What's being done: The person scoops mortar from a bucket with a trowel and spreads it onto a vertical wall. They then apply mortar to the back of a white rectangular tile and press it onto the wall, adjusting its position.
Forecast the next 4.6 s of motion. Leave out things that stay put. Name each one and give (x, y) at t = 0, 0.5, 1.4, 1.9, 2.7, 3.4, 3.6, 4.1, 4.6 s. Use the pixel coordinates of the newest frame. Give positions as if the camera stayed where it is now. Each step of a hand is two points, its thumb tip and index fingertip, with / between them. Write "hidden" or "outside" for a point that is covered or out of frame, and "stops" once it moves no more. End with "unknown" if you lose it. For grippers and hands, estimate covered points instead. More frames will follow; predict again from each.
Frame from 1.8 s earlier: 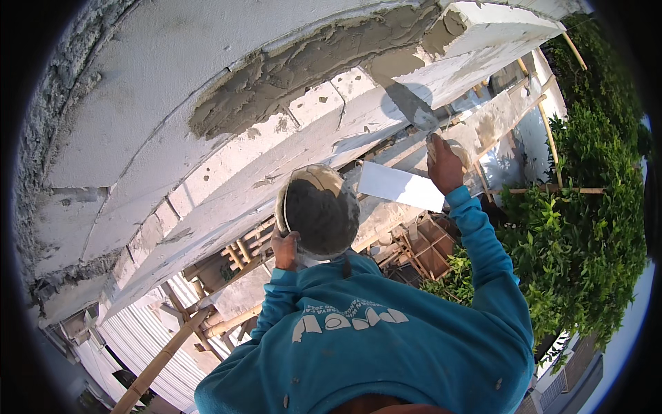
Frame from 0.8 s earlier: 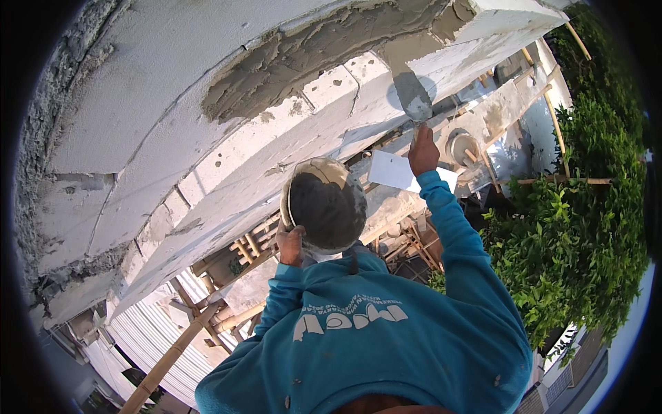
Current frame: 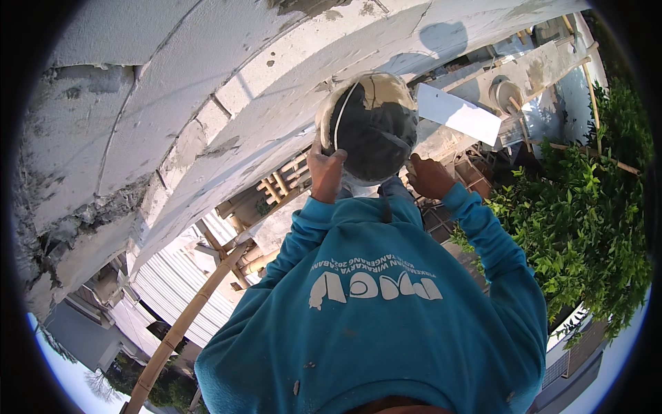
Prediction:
mortar bucket: (369, 128) (368, 125) (345, 144) (337, 146) (330, 151) (326, 146) (328, 145) (321, 143) (307, 162)
pointed trowel with wooden handle: (393, 143) (389, 157) (442, 26) (451, 23) (420, 29) (385, 123) (355, 147) (348, 164) (364, 63)
left hand: (345, 153)/(335, 129) (340, 152)/(331, 126) (322, 170)/(314, 155) (312, 174)/(305, 160) (304, 177)/(299, 165) (299, 173)/(294, 155) (304, 171)/(295, 148) (293, 174)/(288, 153) (281, 189)/(276, 172)
right hand: (410, 178)/(413, 161) (427, 195)/(417, 195) (447, 85)/(457, 61) (482, 66)/(481, 49) (434, 83)/(443, 59) (408, 172)/(414, 156) (377, 191)/(382, 175) (387, 203)/(378, 201) (380, 123)/(387, 101)

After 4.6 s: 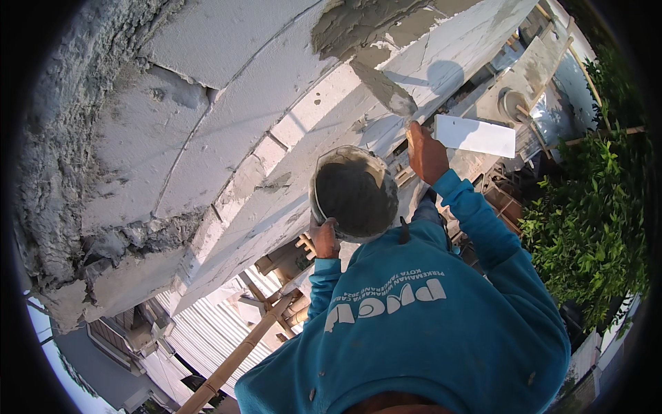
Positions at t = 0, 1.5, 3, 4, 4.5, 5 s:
mortar bucket: (354, 194) (340, 204) (392, 164) (461, 138) (452, 141) (472, 149)
pointed trowel with wooden handle: (391, 95) (380, 103) (401, 175) (461, 152) (457, 151) (469, 169)
left hand: (333, 220)/(325, 207) (314, 228)/(309, 217) (361, 183)/(358, 171) (441, 140)/(429, 128) (437, 142)/(425, 129) (449, 151)/(441, 140)
right hand: (414, 145)/(416, 124) (400, 150)/(401, 132) (419, 202)/(420, 184) (473, 174)/(478, 166) (460, 172)/(468, 165) (461, 129)/(460, 133)

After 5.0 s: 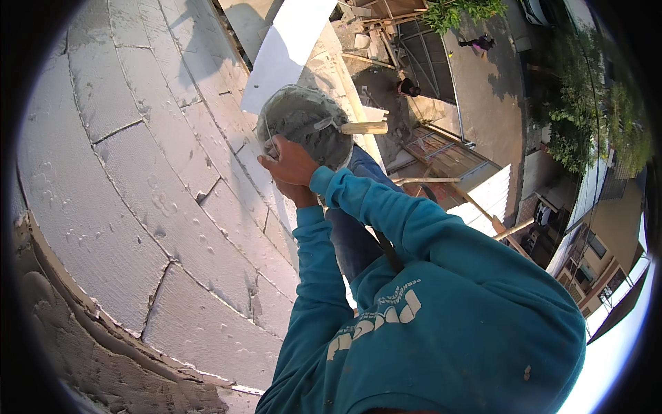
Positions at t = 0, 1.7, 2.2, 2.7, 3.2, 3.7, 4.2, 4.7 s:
mortar bucket: (304, 128) (380, 211) (369, 214) stops
left hand: (296, 158)/(277, 157) (274, 151)/(266, 140) (290, 192)/(281, 188) (310, 238)/(306, 237) (334, 236)/(333, 234) (322, 249)/(316, 243) (342, 267)/(338, 261) (369, 263)/(362, 259)
right hand: (265, 155)/(271, 148) (371, 226)/(368, 237) (338, 29)/(345, 21) outside outside outside unknown

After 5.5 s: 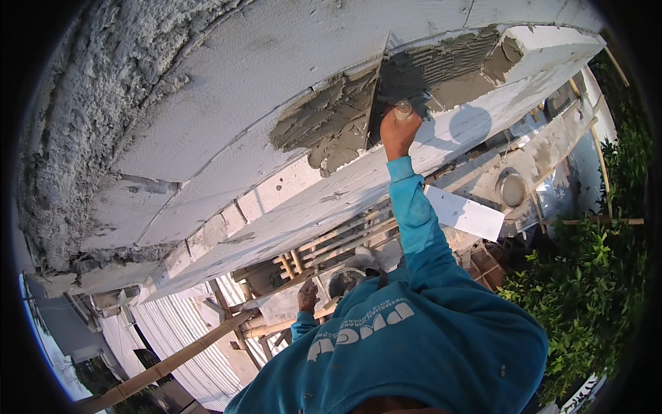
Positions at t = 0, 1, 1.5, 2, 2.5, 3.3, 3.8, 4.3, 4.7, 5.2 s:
notched rectangular trowel: (381, 91) (254, 158) (326, 137) (203, 203) (352, 122) (400, 66) (441, 51) (490, 53) (468, 49) (399, 69)
left hand: (314, 285)/(312, 280) (154, 252)/(134, 249) (211, 272)/(199, 263) (214, 315)/(205, 310) (239, 310)/(229, 304) (243, 283)/(236, 276) (263, 275)/(254, 268) (270, 268)/(260, 261) (267, 267)/(260, 260) (263, 264)/(258, 256)
right hand: (393, 106)/(392, 109) (270, 164)/(273, 166) (332, 148)/(332, 145) (224, 214)/(231, 211) (318, 154)/(328, 151) (390, 87)/(395, 92) (441, 63)/(443, 67) (492, 60)/(496, 63) (479, 57)/(479, 59) (405, 84)/(407, 90)

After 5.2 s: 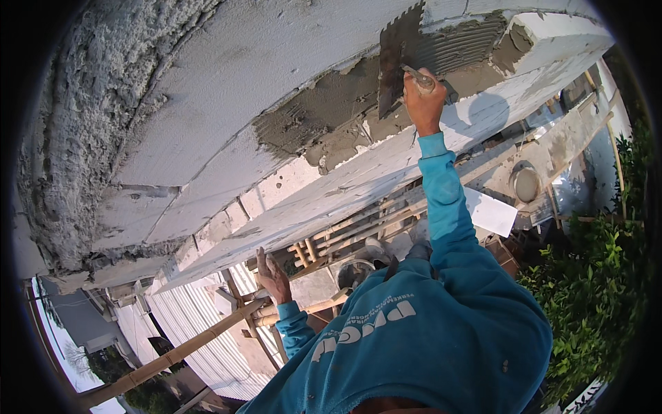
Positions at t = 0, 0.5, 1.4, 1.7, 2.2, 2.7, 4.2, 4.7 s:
notched rectangular trowel: (398, 60) (285, 119) (426, 89) (505, 82) (482, 30) (505, 47) (262, 129) (248, 192)
left hand: (267, 259)/(262, 250) (252, 283)/(248, 276) (254, 264)/(249, 255) (265, 247)/(258, 239) (281, 254)/(275, 248) (288, 243)/(282, 236) (254, 277)/(252, 270) (302, 281)/(299, 277)
right hand: (405, 76)/(407, 82) (299, 141)/(307, 144) (420, 111)/(422, 120) (509, 88)/(506, 90) (496, 38)/(495, 45) (500, 59)/(501, 67) (279, 147)/(287, 154) (257, 195)/(264, 190)

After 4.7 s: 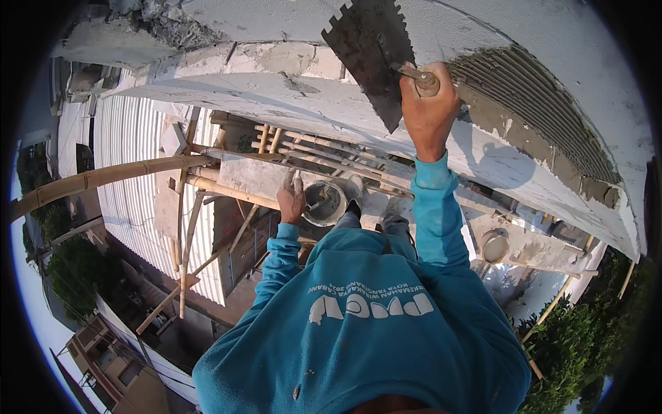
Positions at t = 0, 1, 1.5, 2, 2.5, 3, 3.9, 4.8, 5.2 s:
mortar bucket: (323, 203) (323, 203) (326, 204) (320, 188) (354, 185) (394, 188) (434, 213) (425, 193) (445, 201)
pointed trowel with wooden handle: (321, 198) (321, 198) (321, 198) (321, 198) (359, 173) (410, 182) (360, 201) (446, 244) (433, 244)
notched rectangular trowel: (374, 57) hidden hidden hidden (303, 68) stops
left hand: (300, 177)/(297, 171) (336, 227)/(333, 228) (335, 221)/(340, 220) (327, 205)/(326, 207) (334, 210)/(332, 209) (373, 197)/(365, 175) (429, 197)/(437, 187) (428, 187)/(435, 174) (441, 191)/(447, 176)

